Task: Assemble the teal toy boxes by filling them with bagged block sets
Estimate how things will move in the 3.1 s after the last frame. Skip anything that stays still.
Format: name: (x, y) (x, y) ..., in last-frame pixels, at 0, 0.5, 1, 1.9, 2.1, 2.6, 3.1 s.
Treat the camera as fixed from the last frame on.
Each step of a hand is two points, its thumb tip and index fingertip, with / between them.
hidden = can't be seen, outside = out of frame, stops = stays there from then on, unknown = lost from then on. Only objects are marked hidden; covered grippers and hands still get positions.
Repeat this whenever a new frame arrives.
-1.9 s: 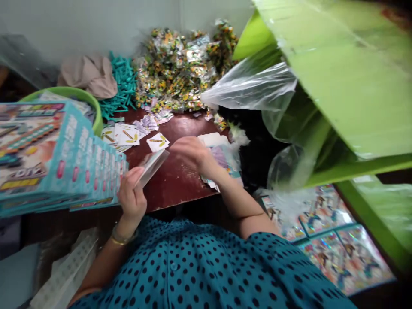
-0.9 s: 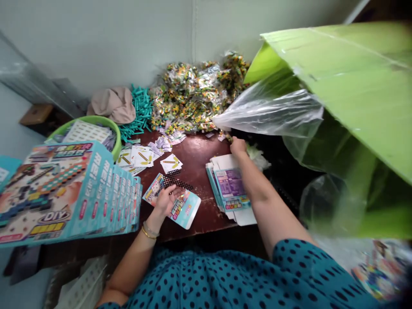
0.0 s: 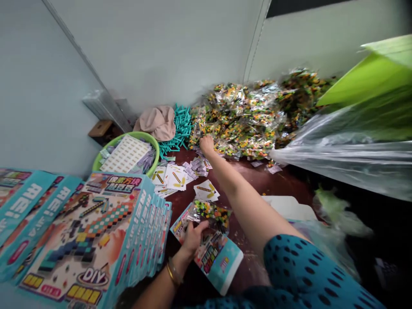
teal toy box: (207, 247) (205, 243) (203, 242) (197, 229) (221, 214) (220, 225) (213, 236)
bag of colorful blocks: (211, 212) (218, 215) (240, 235) (229, 217) hidden hidden hidden
teal plastic tool: hidden (203, 212) (231, 247) hidden hidden hidden hidden
left hand: (209, 221)/(203, 214) (208, 219)/(207, 218) (237, 266)/(227, 243) (238, 245)/(234, 223) (225, 244)/(225, 222) (213, 242)/(210, 220) (211, 234)/(212, 226)
right hand: (202, 143)/(201, 143) (221, 227)/(212, 220) (253, 254)/(256, 229) (232, 223)/(237, 198) (233, 235)/(223, 226) (255, 240)/(240, 219) (227, 252)/(211, 241)

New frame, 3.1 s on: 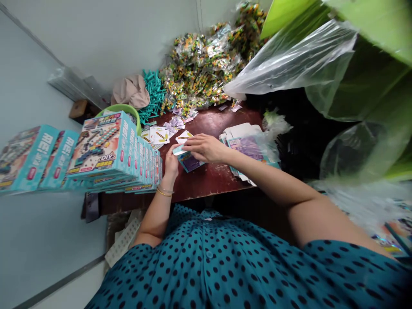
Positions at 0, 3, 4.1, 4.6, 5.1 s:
teal toy box: (189, 157) (84, 145) stops
left hand: (182, 149)/(183, 146) (45, 222)/(33, 207) (176, 208)/(181, 200) (195, 190)/(196, 182) (184, 208)/(190, 204)
right hand: (191, 152)/(182, 150) (99, 109)/(105, 110) (208, 174)/(204, 170) (216, 177)/(212, 173) (194, 161)/(193, 154)

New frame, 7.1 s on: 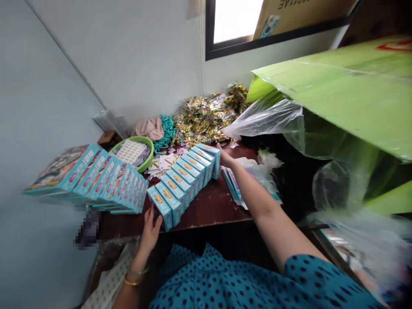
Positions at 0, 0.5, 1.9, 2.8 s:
teal toy box: (209, 158) (203, 157) (213, 131) (213, 131)
stack of teal toy boxes: (185, 180) (181, 181) (202, 163) (202, 163)
left hand: (159, 214)/(153, 203) (165, 207)/(155, 199) (160, 162)/(159, 158) (147, 152)/(142, 154)
right hand: (213, 143)/(206, 149) (206, 145)/(203, 144) (216, 201)/(214, 200) (216, 202)/(213, 200)

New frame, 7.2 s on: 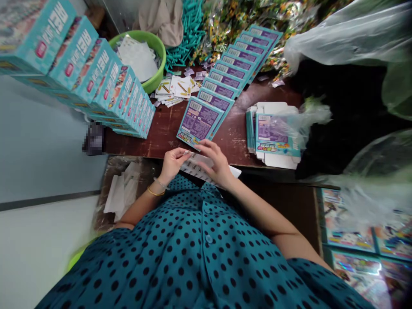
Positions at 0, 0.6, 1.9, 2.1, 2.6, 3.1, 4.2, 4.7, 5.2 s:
white sticker sheet: (207, 168) (201, 159) (196, 168) (201, 164) (199, 153) (204, 153) (204, 162) (198, 160) (197, 161)
left hand: (193, 154)/(191, 155) (183, 139)/(180, 146) (189, 139)/(187, 149) (183, 139)/(182, 147) (172, 135)/(174, 142) (180, 145)/(174, 148) (206, 152)/(198, 156) (202, 155)/(196, 159) (200, 157)/(195, 159)
right hand: (195, 165)/(190, 156) (206, 108)/(210, 84) (227, 100)/(228, 99) unknown

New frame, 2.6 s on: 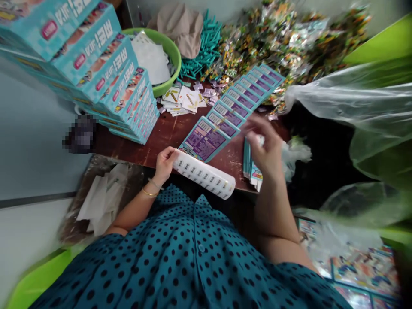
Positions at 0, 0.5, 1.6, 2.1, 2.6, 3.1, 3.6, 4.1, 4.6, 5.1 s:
white sticker sheet: (203, 175) (208, 175) (207, 185) (202, 182) (201, 183) (203, 183) (203, 187) (201, 182) (201, 185) (197, 183)
left hand: (180, 152)/(178, 157) (184, 162)/(176, 163) (212, 176)/(202, 178) (207, 179)/(200, 180) (204, 180)/(197, 180) (204, 179)/(199, 181) (206, 180)/(196, 182) (206, 178)/(197, 180) (208, 179)/(197, 181) (203, 177)/(194, 180)
right hand: (242, 135)/(245, 121) (227, 175)/(227, 175) (224, 177)/(222, 180) (222, 179)/(220, 176) (224, 180)/(224, 182) (234, 173)/(230, 169) (225, 182)/(227, 163) (216, 178)/(223, 153) (215, 181)/(224, 157) (247, 97)/(269, 66)

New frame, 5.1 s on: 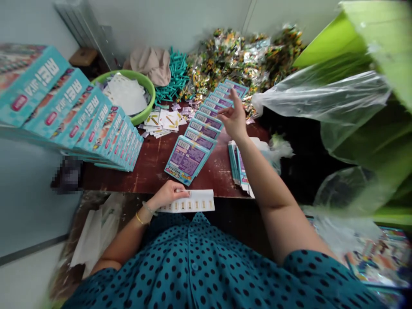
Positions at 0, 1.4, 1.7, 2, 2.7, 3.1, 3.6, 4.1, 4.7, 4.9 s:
white sticker sheet: (187, 202) (190, 184) (194, 187) (194, 189) (204, 183) (195, 180) (193, 184) (199, 188) (198, 187) (202, 185)
left hand: (190, 195)/(184, 199) (187, 181)/(185, 183) (181, 178)/(175, 180) (188, 184)/(181, 182) (185, 180)/(181, 181) (179, 172)/(176, 175) (181, 176)/(181, 180) (189, 180)/(187, 184) (191, 178)/(190, 181) (191, 177)/(188, 181)
right hand: (216, 112)/(226, 86) (198, 160)/(192, 153) (204, 184)/(203, 184) (208, 185)/(207, 184) (213, 168)/(211, 162) (208, 172)/(210, 176) (211, 186)/(206, 185) (209, 186)/(209, 160) (206, 178)/(221, 150) (204, 177)/(213, 155)

